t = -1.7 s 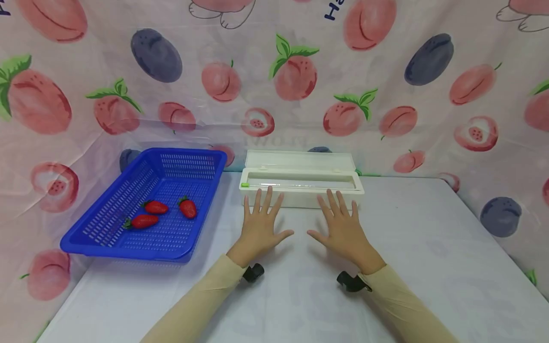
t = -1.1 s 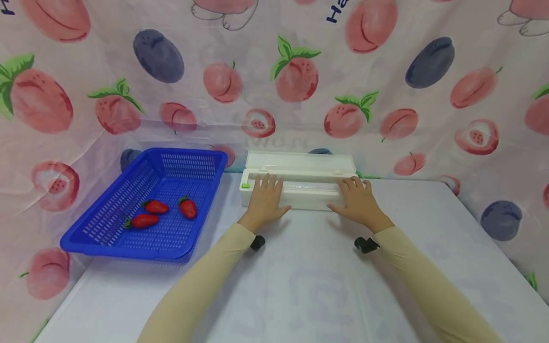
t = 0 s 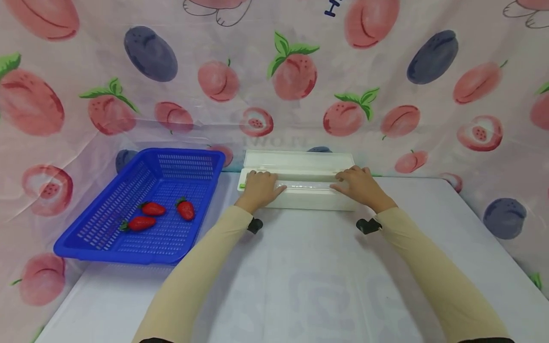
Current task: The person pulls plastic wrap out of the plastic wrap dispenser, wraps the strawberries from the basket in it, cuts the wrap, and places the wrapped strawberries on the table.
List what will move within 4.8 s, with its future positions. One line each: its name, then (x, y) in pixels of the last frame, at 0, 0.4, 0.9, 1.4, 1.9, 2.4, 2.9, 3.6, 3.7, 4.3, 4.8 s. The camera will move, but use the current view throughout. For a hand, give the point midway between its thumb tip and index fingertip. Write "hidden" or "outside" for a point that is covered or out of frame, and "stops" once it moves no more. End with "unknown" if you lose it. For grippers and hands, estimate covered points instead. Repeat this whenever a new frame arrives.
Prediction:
clear plastic wrap sheet: (300, 186) (300, 186) (316, 186) (310, 186) (304, 185) (302, 183) (303, 180) (303, 176) (303, 177) (303, 175) (304, 170)
left hand: (282, 184) (289, 182) (311, 182) (302, 181) (285, 181) (270, 180) (268, 170) (266, 161) (266, 163) (259, 172) (256, 157)
right hand: (334, 184) (339, 184) (343, 185) (345, 183) (345, 182) (346, 180) (351, 172) (357, 161) (357, 160) (356, 158) (361, 152)

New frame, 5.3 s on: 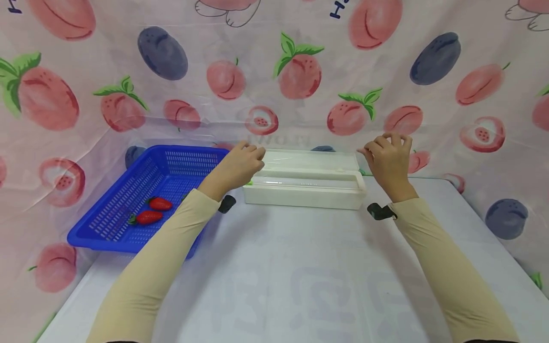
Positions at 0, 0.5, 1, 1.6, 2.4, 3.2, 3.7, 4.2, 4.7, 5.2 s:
clear plastic wrap sheet: (306, 167) (306, 168) (307, 163) (308, 169) (307, 210) (304, 226) stops
left hand: (260, 167) (255, 162) (252, 148) (247, 150) (250, 227) (251, 254) (261, 245) (262, 244) (266, 246) (272, 247)
right hand: (364, 147) (366, 147) (373, 142) (383, 153) (378, 233) (356, 263) (354, 259) (355, 255) (351, 253) (354, 214)

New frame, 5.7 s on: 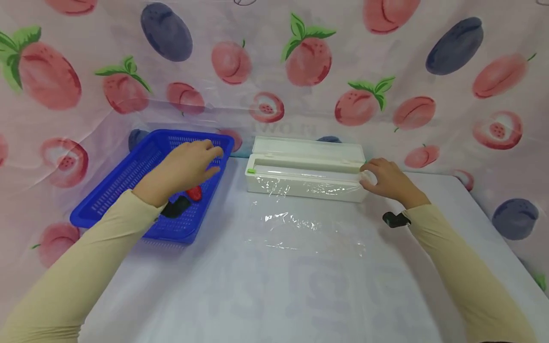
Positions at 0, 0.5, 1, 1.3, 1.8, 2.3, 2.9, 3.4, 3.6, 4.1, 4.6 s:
red strawberry: (195, 193) (195, 193) (195, 193) (194, 191) (198, 190) (198, 186) (192, 155) (215, 156) (223, 158) (248, 168) (268, 180)
left hand: (222, 166) (192, 160) (194, 181) (195, 189) (201, 194) (199, 187) (193, 157) (215, 158) (223, 160) (247, 170) (267, 182)

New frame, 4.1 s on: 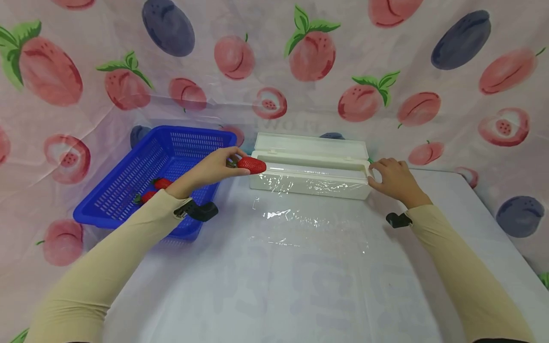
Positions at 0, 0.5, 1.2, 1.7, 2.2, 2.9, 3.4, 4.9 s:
red strawberry: (251, 165) (271, 177) (303, 197) (314, 205) (314, 215) (311, 226) stops
left hand: (250, 167) (270, 179) (302, 199) (312, 207) (310, 216) (308, 229) (308, 230) (288, 243)
right hand: (371, 174) (374, 170) (336, 194) (323, 209) (325, 219) (321, 230) (322, 232) (333, 247)

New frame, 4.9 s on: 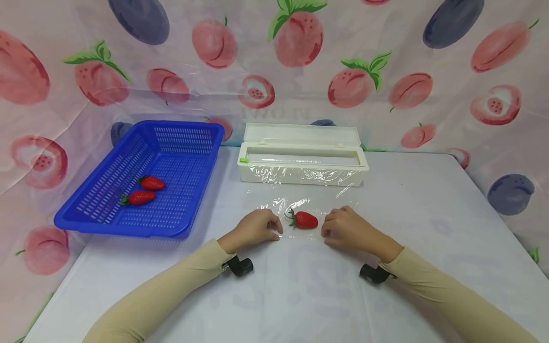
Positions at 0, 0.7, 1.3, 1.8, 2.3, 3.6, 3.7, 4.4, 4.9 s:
red strawberry: (305, 220) (305, 220) (305, 220) (305, 220) (304, 217) (305, 213) (305, 213) (305, 211) (308, 207)
clear plastic wrap sheet: (302, 204) (302, 202) (302, 197) (302, 196) (302, 197) (303, 192) (303, 192) stops
left hand: (281, 236) (281, 229) (282, 216) (284, 212) (284, 215) (302, 215) (302, 215) (305, 210) (305, 207)
right hand: (327, 238) (326, 230) (325, 217) (323, 214) (304, 217) (306, 207) (307, 208) (310, 213) (311, 208)

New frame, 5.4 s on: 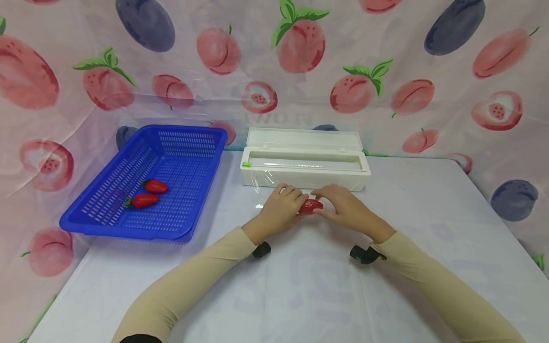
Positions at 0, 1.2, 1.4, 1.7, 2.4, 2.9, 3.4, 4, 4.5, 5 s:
red strawberry: (311, 206) (308, 204) (308, 204) (308, 203) (308, 206) (308, 206) (308, 202) (310, 195) (308, 188) (308, 185)
clear plastic wrap sheet: (306, 191) (306, 190) (305, 190) (305, 190) (306, 190) (306, 189) (305, 187) (307, 183) (306, 179) (306, 178)
left hand: (307, 204) (305, 203) (305, 201) (299, 196) (301, 205) (304, 204) (303, 202) (308, 193) (307, 185) (303, 184)
right hand: (313, 205) (315, 206) (312, 204) (314, 205) (313, 207) (312, 208) (312, 203) (313, 195) (314, 189) (314, 185)

